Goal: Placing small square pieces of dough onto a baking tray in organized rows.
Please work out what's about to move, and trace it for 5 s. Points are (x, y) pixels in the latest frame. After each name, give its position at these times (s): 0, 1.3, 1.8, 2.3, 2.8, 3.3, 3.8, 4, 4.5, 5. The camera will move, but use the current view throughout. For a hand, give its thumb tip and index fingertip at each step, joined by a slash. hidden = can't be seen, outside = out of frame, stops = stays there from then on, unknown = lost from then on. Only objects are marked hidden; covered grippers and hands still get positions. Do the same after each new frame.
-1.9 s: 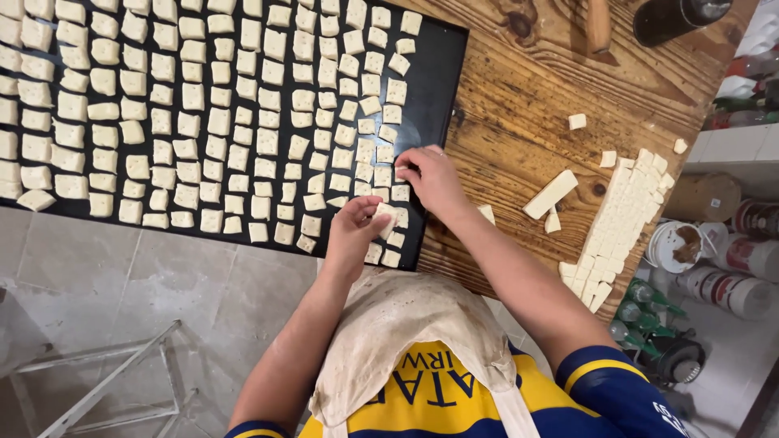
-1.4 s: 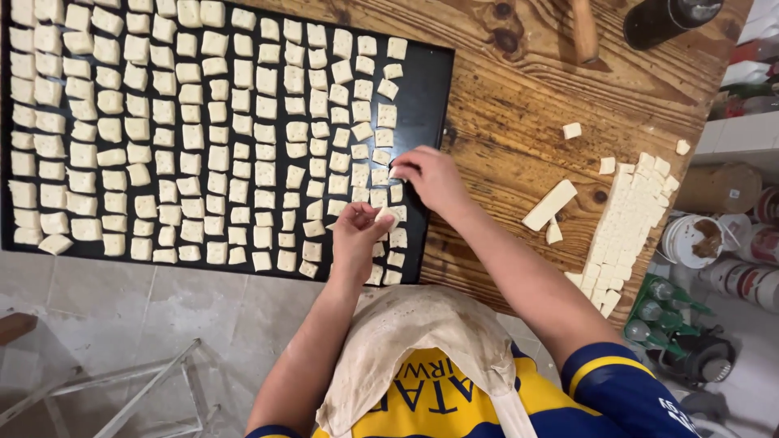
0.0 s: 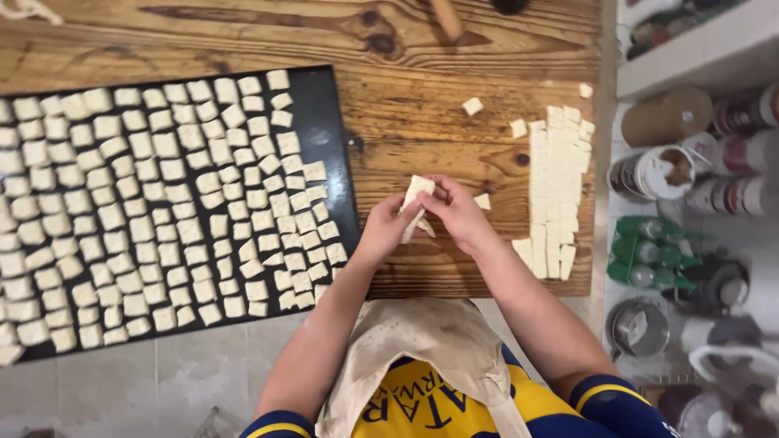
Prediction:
short dough strip: (416, 200) (308, 197) (303, 170) hidden hidden hidden hidden hidden hidden hidden
long dough strip: hidden hidden hidden hidden hidden (539, 182) (549, 183) (555, 188) (531, 207) (363, 336)
left hand: (422, 203)/(420, 191) (309, 198)/(301, 190) (299, 167)/(288, 165) (291, 123)/(272, 112) (260, 232)/(251, 223) (376, 244)/(381, 237) (561, 214)/(537, 175) (550, 213)/(538, 179) (524, 211)/(529, 191) (366, 322)/(366, 298)
right hand: (419, 197)/(420, 179) (295, 159)/(291, 153) (300, 116)/(297, 109) (291, 84)/(287, 82) (312, 85)/(313, 71) (528, 151)/(531, 125) (539, 171)/(549, 153) (554, 176)/(566, 161) (564, 172)/(549, 155) (389, 285)/(378, 272)

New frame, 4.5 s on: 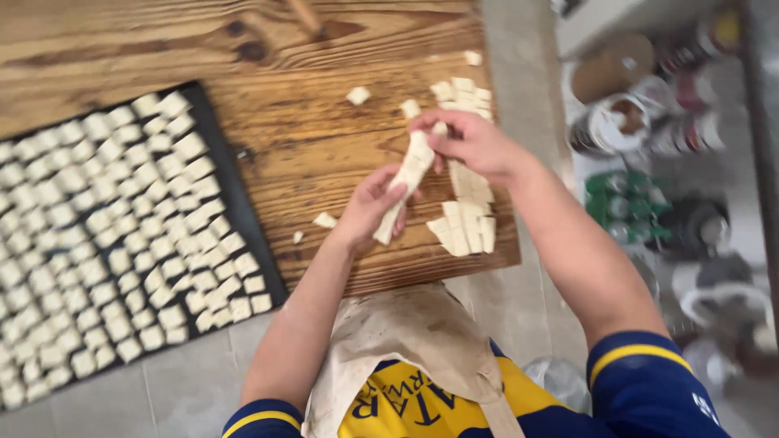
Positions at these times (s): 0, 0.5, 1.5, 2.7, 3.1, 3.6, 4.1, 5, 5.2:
long dough strip: (407, 183) (268, 343) (231, 335) (225, 308) (232, 298) (232, 289) (228, 277) (228, 249) (217, 232)
small section of dough squares: hidden (281, 304) (238, 318) (234, 286) (250, 261) (246, 243) hidden hidden hidden
left hand: (404, 188)/(409, 167) (267, 329)/(270, 304) (244, 326)/(229, 305) (226, 296)/(226, 283) (233, 300)/(234, 284) (233, 285)/(235, 270) (230, 277)/(231, 263) (230, 246)/(228, 238) (220, 233)/(215, 226)
right hand: (423, 141)/(409, 127) (281, 287)/(273, 276) (237, 317)/(235, 305) (233, 293)/(230, 281) (244, 258)/(244, 245) (242, 248)/(243, 237) (237, 231)/(239, 219) (219, 199)/(222, 196) (214, 191)/(218, 180)

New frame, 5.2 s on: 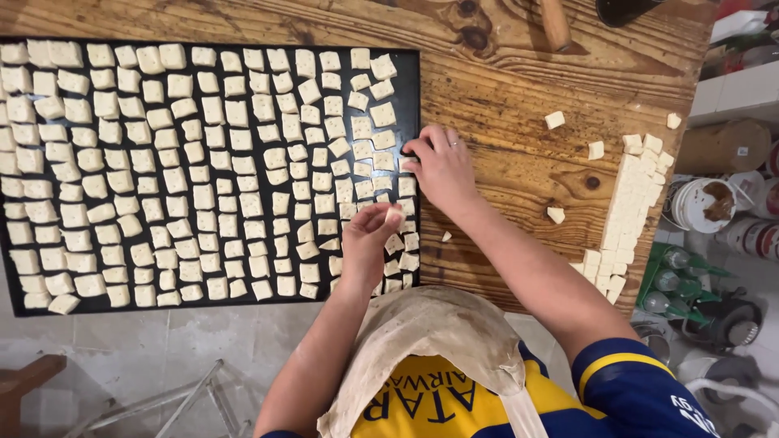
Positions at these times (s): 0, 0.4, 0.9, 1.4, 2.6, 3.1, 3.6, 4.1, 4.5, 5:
short dough strip: hidden hidden (600, 286) (599, 281) (621, 253) (463, 234) (395, 198) (381, 167) (372, 178) hidden
dough square: hidden hidden hidden hidden hidden (485, 180) (408, 117) stops
left hand: (401, 216)/(390, 205) (386, 203)/(378, 181) (466, 259)/(477, 250) (561, 290)/(576, 264) (596, 263)/(599, 243) (456, 230)/(463, 225) (398, 210)/(395, 201) (385, 170)/(386, 161) (376, 167)/(370, 159) (394, 174)/(382, 163)
right hand: (401, 170)/(407, 161) (403, 146)/(403, 132) (581, 254)/(589, 218) (583, 290)/(598, 264) (602, 254)/(611, 240) (489, 183)/(489, 169) (403, 128)/(399, 118) (397, 104)/(400, 89) (402, 90)/(396, 81) (393, 163)/(381, 146)

